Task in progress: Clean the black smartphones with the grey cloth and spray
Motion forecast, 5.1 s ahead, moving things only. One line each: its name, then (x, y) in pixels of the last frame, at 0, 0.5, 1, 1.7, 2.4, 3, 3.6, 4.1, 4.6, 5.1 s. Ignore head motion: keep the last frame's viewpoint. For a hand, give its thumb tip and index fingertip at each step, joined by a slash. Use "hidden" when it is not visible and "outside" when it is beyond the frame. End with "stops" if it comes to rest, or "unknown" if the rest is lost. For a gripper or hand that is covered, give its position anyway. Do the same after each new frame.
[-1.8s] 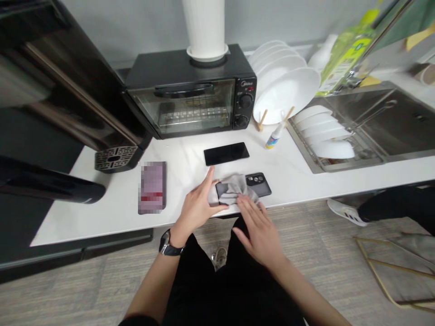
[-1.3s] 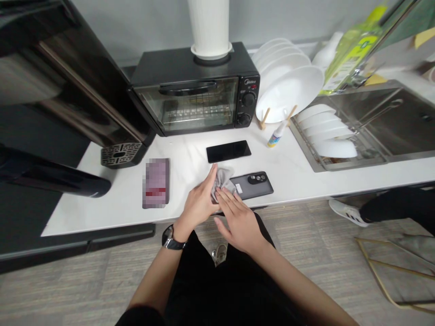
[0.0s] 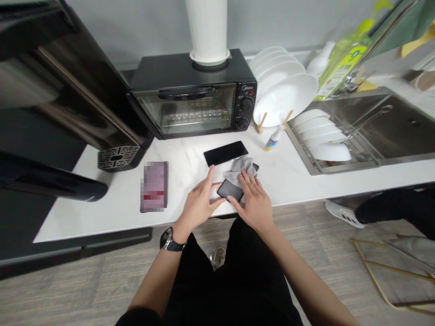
grey cleaning cloth: (241, 169) (252, 189) (251, 174) (226, 186) (240, 190) (235, 192) (254, 182) (223, 181) (235, 180) (252, 193)
left hand: (224, 199)/(214, 167) (223, 205)/(228, 189) (227, 203)/(220, 179) (224, 199)/(214, 166) (223, 201)/(216, 166) (223, 201)/(213, 167) (224, 202)/(215, 166) (214, 198)/(211, 166) (224, 201)/(216, 165) (222, 201)/(221, 170)
right hand: (232, 196)/(241, 174) (266, 198)/(255, 191) (256, 173)/(250, 166) (243, 212)/(223, 196) (239, 214)/(235, 193) (234, 218)/(227, 199) (251, 189)/(249, 170) (218, 194)/(213, 181) (241, 191)/(239, 173) (262, 197)/(253, 183)

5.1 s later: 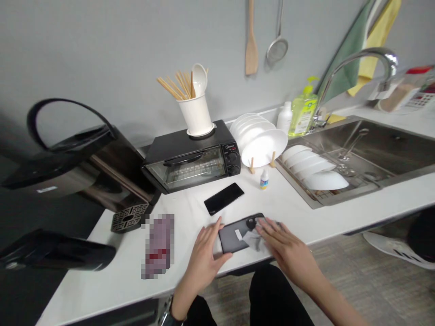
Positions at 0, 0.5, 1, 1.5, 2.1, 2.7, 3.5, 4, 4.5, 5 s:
grey cleaning cloth: (256, 239) (250, 256) (241, 227) (266, 217) (241, 229) (240, 224) (224, 241) (221, 245) stops
black smartphone with oval camera: (243, 233) (244, 234) (237, 208) (230, 203) stops
black smartphone with barcode sticker: (224, 198) (225, 198) (208, 197) (245, 231) (237, 243) (240, 236) (242, 231) (242, 233) stops
left hand: (226, 252)/(220, 217) (223, 212)/(219, 194) (207, 206)/(206, 208) (237, 245)/(231, 223) (234, 261)/(219, 219) (229, 255)/(218, 217) stops
right hand: (267, 242)/(254, 227) (263, 259)/(249, 251) (245, 227)/(237, 220) (262, 225)/(265, 223) (238, 246)/(238, 222) (233, 251)/(237, 223) (237, 278)/(234, 244) (227, 285)/(224, 249) (230, 283)/(227, 248) (225, 288)/(225, 246)

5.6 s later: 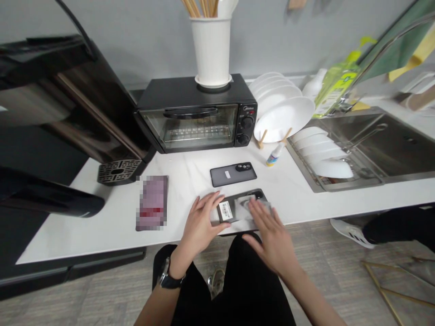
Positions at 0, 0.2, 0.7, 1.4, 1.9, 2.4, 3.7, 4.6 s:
grey cleaning cloth: (247, 209) (237, 198) (240, 198) (224, 211) (228, 208) (225, 205) (257, 209) (225, 214)
right hand: (241, 233)/(247, 203) (227, 215)/(240, 189) (230, 213)/(243, 188) (210, 245)/(217, 208) (209, 242)/(216, 206) (209, 231)/(217, 200) (246, 218)/(253, 193) (222, 242)/(225, 210)

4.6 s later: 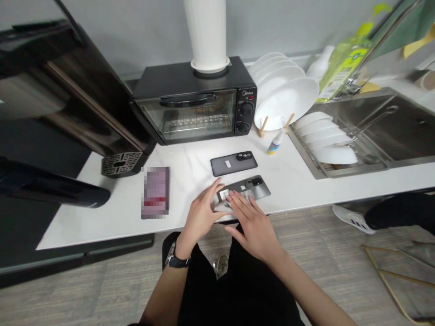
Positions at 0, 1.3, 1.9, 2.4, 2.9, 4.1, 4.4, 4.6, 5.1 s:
grey cleaning cloth: (226, 202) (250, 184) (249, 185) (254, 195) (212, 192) (219, 203) (216, 210) (215, 212) (217, 197)
left hand: (226, 208)/(220, 177) (229, 212)/(219, 173) (228, 211)/(222, 177) (229, 210)/(228, 190) (219, 206)/(225, 197) (218, 205)/(224, 205) (220, 203)/(224, 204) (220, 205)/(223, 211) (224, 202)/(223, 210)
right hand: (224, 227)/(226, 198) (242, 202)/(247, 179) (233, 200)/(242, 176) (260, 204)/(247, 192) (212, 209)/(205, 192) (215, 208)/(217, 191) (216, 199)/(226, 193) (208, 218)/(214, 196) (203, 219)/(209, 194)

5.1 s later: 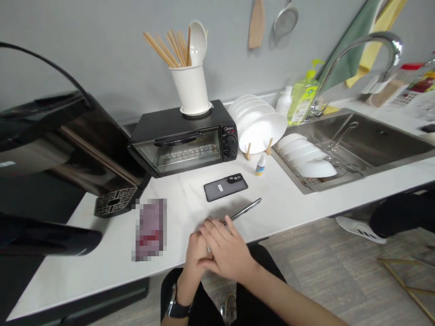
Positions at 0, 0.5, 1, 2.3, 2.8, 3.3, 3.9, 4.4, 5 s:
grey cleaning cloth: (212, 225) (210, 229) (211, 233) (237, 207) (219, 216) (207, 220) (218, 208) (217, 209) (223, 202)
black smartphone with barcode sticker: (237, 216) (237, 213) (239, 214) (227, 214) (224, 223) (225, 221) (227, 218) stops
left hand: (220, 230)/(220, 239) (216, 233)/(222, 234) (215, 232)/(220, 235) (227, 214)/(226, 218) (223, 220)/(224, 223) unknown
right hand: (200, 252)/(204, 224) (210, 239)/(205, 222) (224, 232)/(213, 218) (238, 217)/(234, 194) (218, 213)/(218, 206) (211, 220)/(202, 210) (211, 215)/(223, 206) (222, 210)/(219, 199) (220, 207)/(231, 194)

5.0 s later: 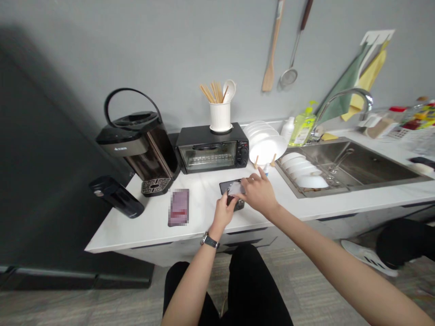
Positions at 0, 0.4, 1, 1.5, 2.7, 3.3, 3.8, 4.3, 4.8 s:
grey cleaning cloth: (235, 189) (233, 190) (235, 188) (227, 195) (254, 187) (225, 209) (237, 199) (241, 201) (265, 194)
black smartphone with barcode sticker: (236, 202) (235, 204) (234, 201) (234, 208) (241, 200) (248, 204) (242, 200) (240, 203) (244, 199)
left hand: (236, 199)/(235, 199) (235, 201)/(233, 206) (234, 200)/(233, 205) (234, 206)/(234, 210) (238, 205)/(241, 201) (230, 210)/(231, 215) (234, 206)/(233, 213) (234, 206)/(233, 211) (236, 205)/(234, 209)
right hand: (233, 192)/(241, 186) (227, 194)/(238, 188) (228, 192)/(240, 188) (226, 198)/(233, 192) (257, 180)/(252, 188) (225, 208)/(225, 199) (236, 198)/(234, 189) (242, 201)/(237, 192) (262, 193)/(259, 193)

